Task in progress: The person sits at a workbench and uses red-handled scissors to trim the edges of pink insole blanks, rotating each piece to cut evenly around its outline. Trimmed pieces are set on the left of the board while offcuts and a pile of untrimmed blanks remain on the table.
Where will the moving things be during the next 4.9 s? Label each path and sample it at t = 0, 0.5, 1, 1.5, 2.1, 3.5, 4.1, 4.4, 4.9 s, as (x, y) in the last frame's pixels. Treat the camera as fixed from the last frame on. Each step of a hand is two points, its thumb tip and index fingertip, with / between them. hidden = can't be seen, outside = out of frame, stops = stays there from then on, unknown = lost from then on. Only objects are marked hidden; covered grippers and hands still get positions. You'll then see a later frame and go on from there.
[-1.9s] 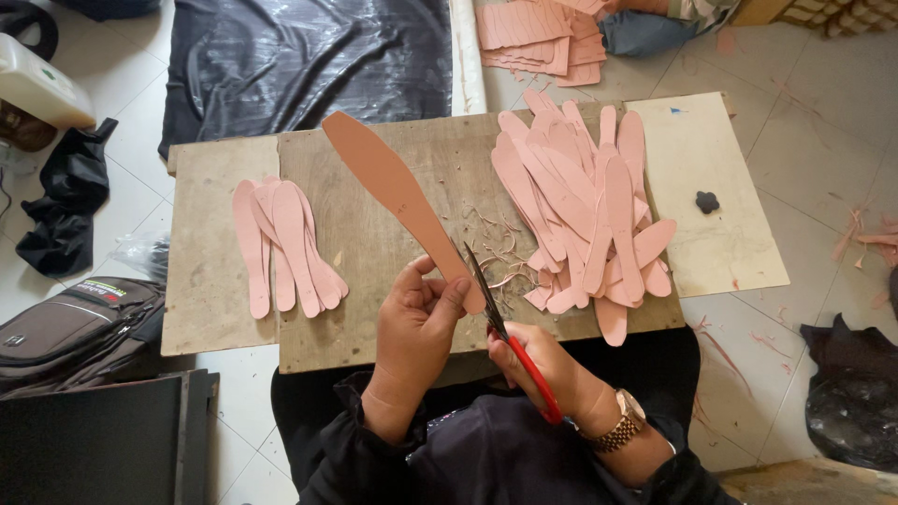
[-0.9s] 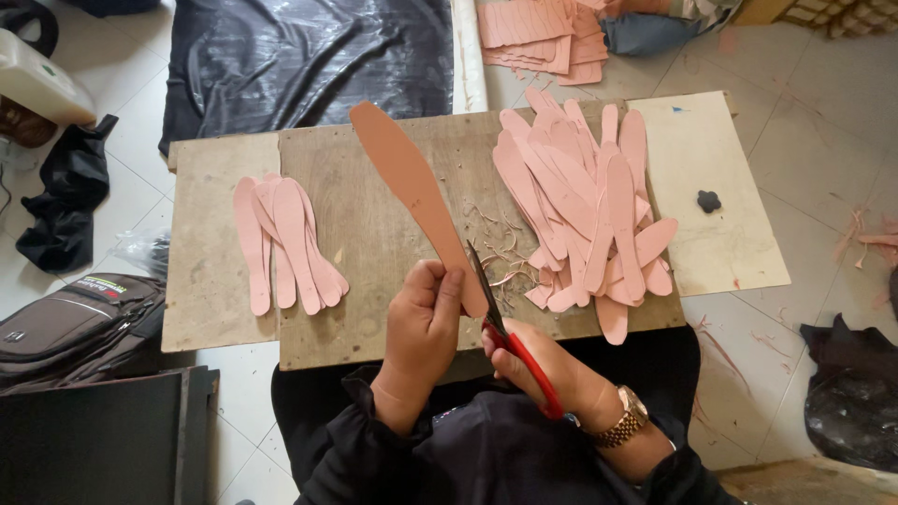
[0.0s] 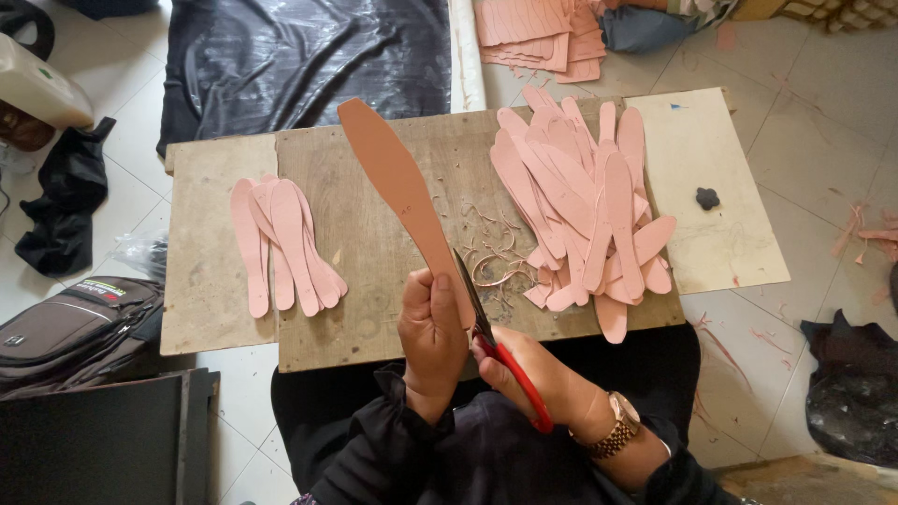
pink insole blank: (413, 206) (402, 213) (397, 213) (398, 215) (404, 214) (420, 227) (423, 243) stops
left hand: (443, 285)/(453, 280) (438, 284)/(448, 278) (437, 284)/(446, 277) (434, 280)/(445, 278) (433, 276)/(446, 277) (434, 270)/(446, 291) (430, 269)/(443, 275) (442, 277)/(452, 278) (434, 272)/(443, 276)
right hand: (480, 367)/(480, 363) (482, 375)/(482, 368) (479, 358)/(471, 364) (474, 350)/(480, 368) (472, 351)/(490, 371) (480, 342)/(503, 365) (477, 366)/(487, 370) (483, 358)/(491, 368) (477, 354)/(482, 365)

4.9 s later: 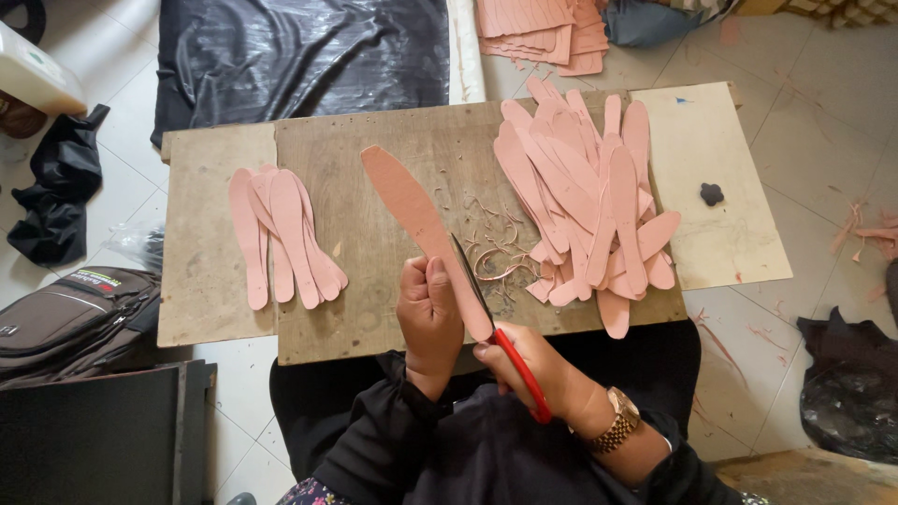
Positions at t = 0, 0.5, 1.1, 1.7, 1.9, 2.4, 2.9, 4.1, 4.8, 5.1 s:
pink insole blank: (431, 236) (436, 240) (435, 240) (432, 243) (429, 244) (425, 243) (424, 243) (437, 249) (455, 253) (455, 252)
left hand: (436, 265)/(445, 270) (440, 271)/(450, 275) (435, 267)/(447, 269) (440, 276)/(451, 272) (436, 273)/(447, 269) (434, 271)/(446, 271) (433, 271)/(443, 271) (443, 268)/(452, 282) (458, 273)/(472, 283) (458, 271)/(466, 289)
right hand: (479, 348)/(484, 359) (483, 351)/(489, 359) (484, 374)/(485, 357) (481, 374)/(473, 343) (480, 370)/(478, 355) (475, 356)/(476, 360) (477, 350)/(480, 360) (477, 350)/(483, 354) (484, 336)/(484, 345) (481, 335)/(489, 347)

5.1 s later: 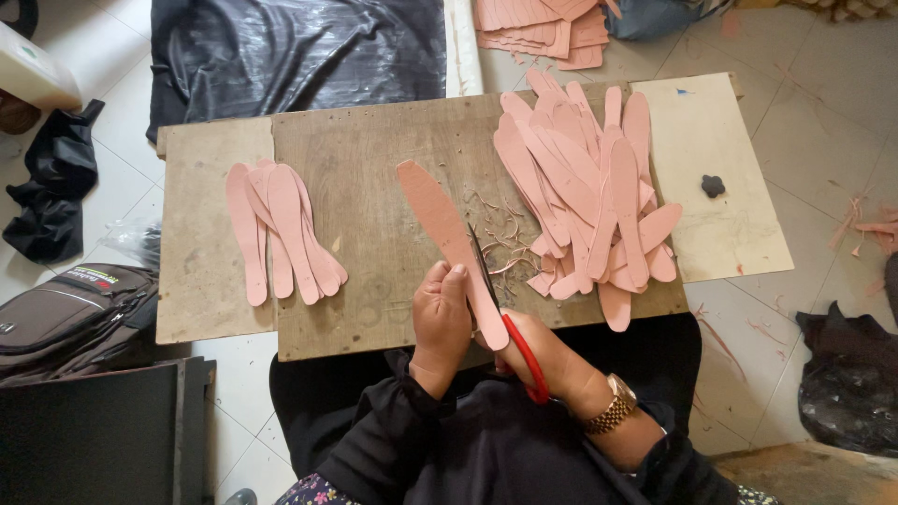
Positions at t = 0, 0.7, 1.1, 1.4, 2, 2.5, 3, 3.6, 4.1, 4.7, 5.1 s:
left hand: (458, 266)/(466, 285) (453, 266)/(462, 279) (441, 261)/(459, 270) (453, 265)/(471, 267) (449, 268)/(468, 268) (449, 266)/(465, 272) (455, 270)/(475, 271) (452, 268)/(468, 265) (454, 270)/(471, 273) stops

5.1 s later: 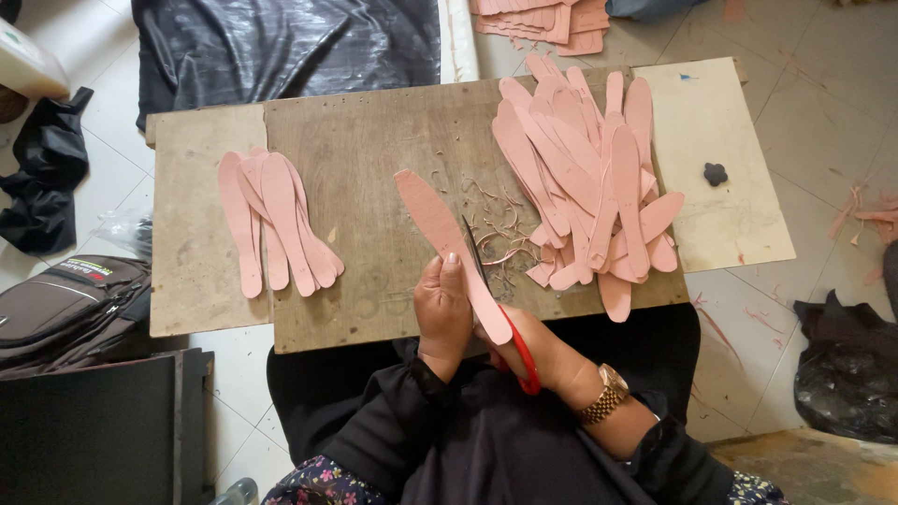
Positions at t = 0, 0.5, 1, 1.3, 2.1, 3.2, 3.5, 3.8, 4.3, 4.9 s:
pink insole blank: (455, 250) (453, 250) (459, 252) (455, 252) (441, 240) (464, 250) (492, 288) (471, 333) (454, 324) (457, 324)
red-handled scissors: (495, 304) (493, 307) (497, 303) (495, 303) (508, 286) (518, 289) (574, 252) (540, 268) (505, 305) (501, 304)
left hand: (451, 261)/(468, 268) (449, 259)/(466, 270) (454, 260)/(471, 264) (453, 260)/(468, 270) (441, 253)/(461, 260) (472, 268)/(484, 277) (489, 308)/(472, 316) (481, 279)/(481, 256) (466, 266)/(474, 271) (469, 263)/(472, 272)
right hand: (475, 328)/(481, 340) (474, 325)/(481, 336) (476, 325)/(476, 331) (477, 329)/(482, 335) (495, 306)/(488, 317) (485, 317)/(486, 327) (529, 264)/(530, 260) (497, 296)/(493, 274) (478, 345)/(486, 329) (481, 333)/(492, 328)

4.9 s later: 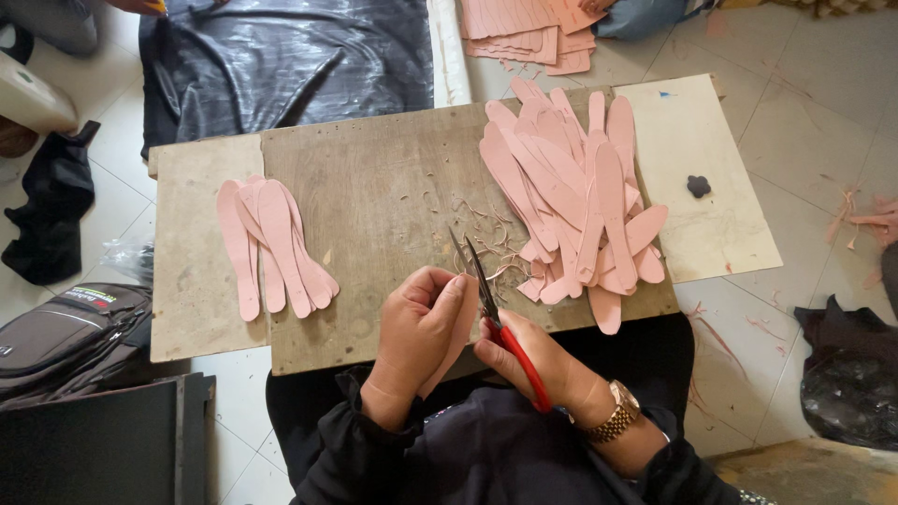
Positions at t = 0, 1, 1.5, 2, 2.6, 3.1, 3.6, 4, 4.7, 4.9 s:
pink insole blank: (450, 341) (459, 347) (459, 348) (456, 346) (458, 346) (456, 345) (455, 330) (401, 308) (372, 231) (377, 230)
red-handled scissors: (494, 320) (495, 319) (495, 321) (492, 323) (493, 324) (494, 321) (516, 297) (526, 273) (494, 303) (492, 314)
left hand: (460, 281)/(464, 289) (463, 287)/(471, 294) (463, 285)/(468, 293) (458, 283)/(463, 292) (460, 283)/(465, 290) (458, 283)/(463, 290) (468, 294)/(470, 292) (468, 296)/(448, 285) (448, 281)/(448, 277) (442, 277)/(443, 272)
right hand: (474, 349)/(486, 344) (487, 333)/(483, 347) (484, 344)/(481, 357) (486, 340)/(485, 350) (487, 341)/(483, 352) (490, 338)/(485, 350) (497, 317)/(500, 335) (500, 304)/(497, 305) (471, 326)/(485, 330) (478, 345)/(479, 344)

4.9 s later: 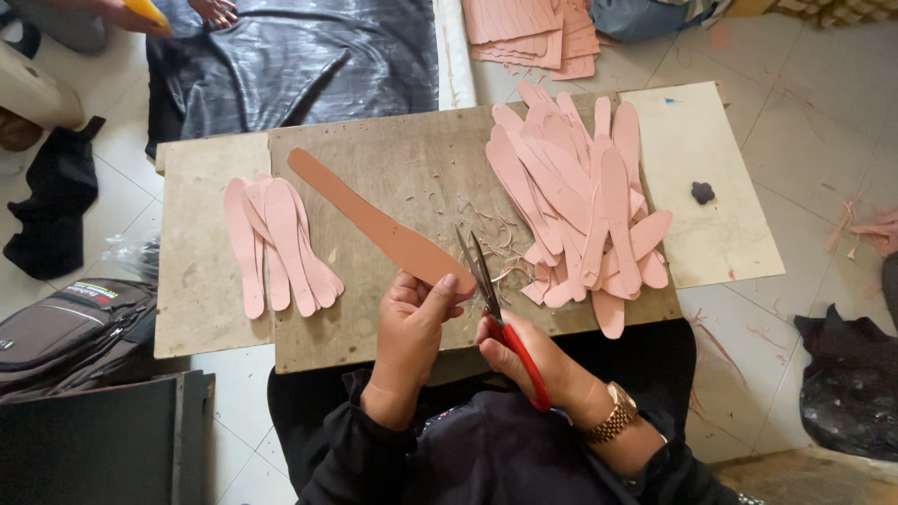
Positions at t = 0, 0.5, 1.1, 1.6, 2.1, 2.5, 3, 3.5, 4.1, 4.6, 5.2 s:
pink insole blank: (383, 230) (388, 224) (402, 225) (393, 226) (391, 229) (389, 230) (388, 228) (389, 227) (409, 223) (435, 261) (426, 298)
red-handled scissors: (495, 316) (493, 319) (500, 320) (496, 320) (496, 321) (493, 320) (493, 319) (492, 321) (511, 301) (514, 300) (491, 321)
left hand: (447, 278)/(447, 273) (451, 278)/(450, 273) (461, 276)/(459, 271) (459, 280)/(457, 276) (459, 281)/(454, 278) (457, 281)/(454, 279) (456, 281)/(454, 277) (453, 281)/(451, 275) (465, 288)/(464, 278) (448, 279)/(460, 277) (402, 269)/(404, 255)
right hand: (481, 346)/(482, 346) (479, 344)/(478, 347) (490, 348)/(480, 343) (488, 341)/(483, 349) (485, 344)/(481, 348) (487, 338)/(486, 350) (489, 333)/(491, 357) (489, 335)/(494, 359) (509, 312)/(495, 336) (495, 327)/(496, 332) (484, 350)/(488, 353)

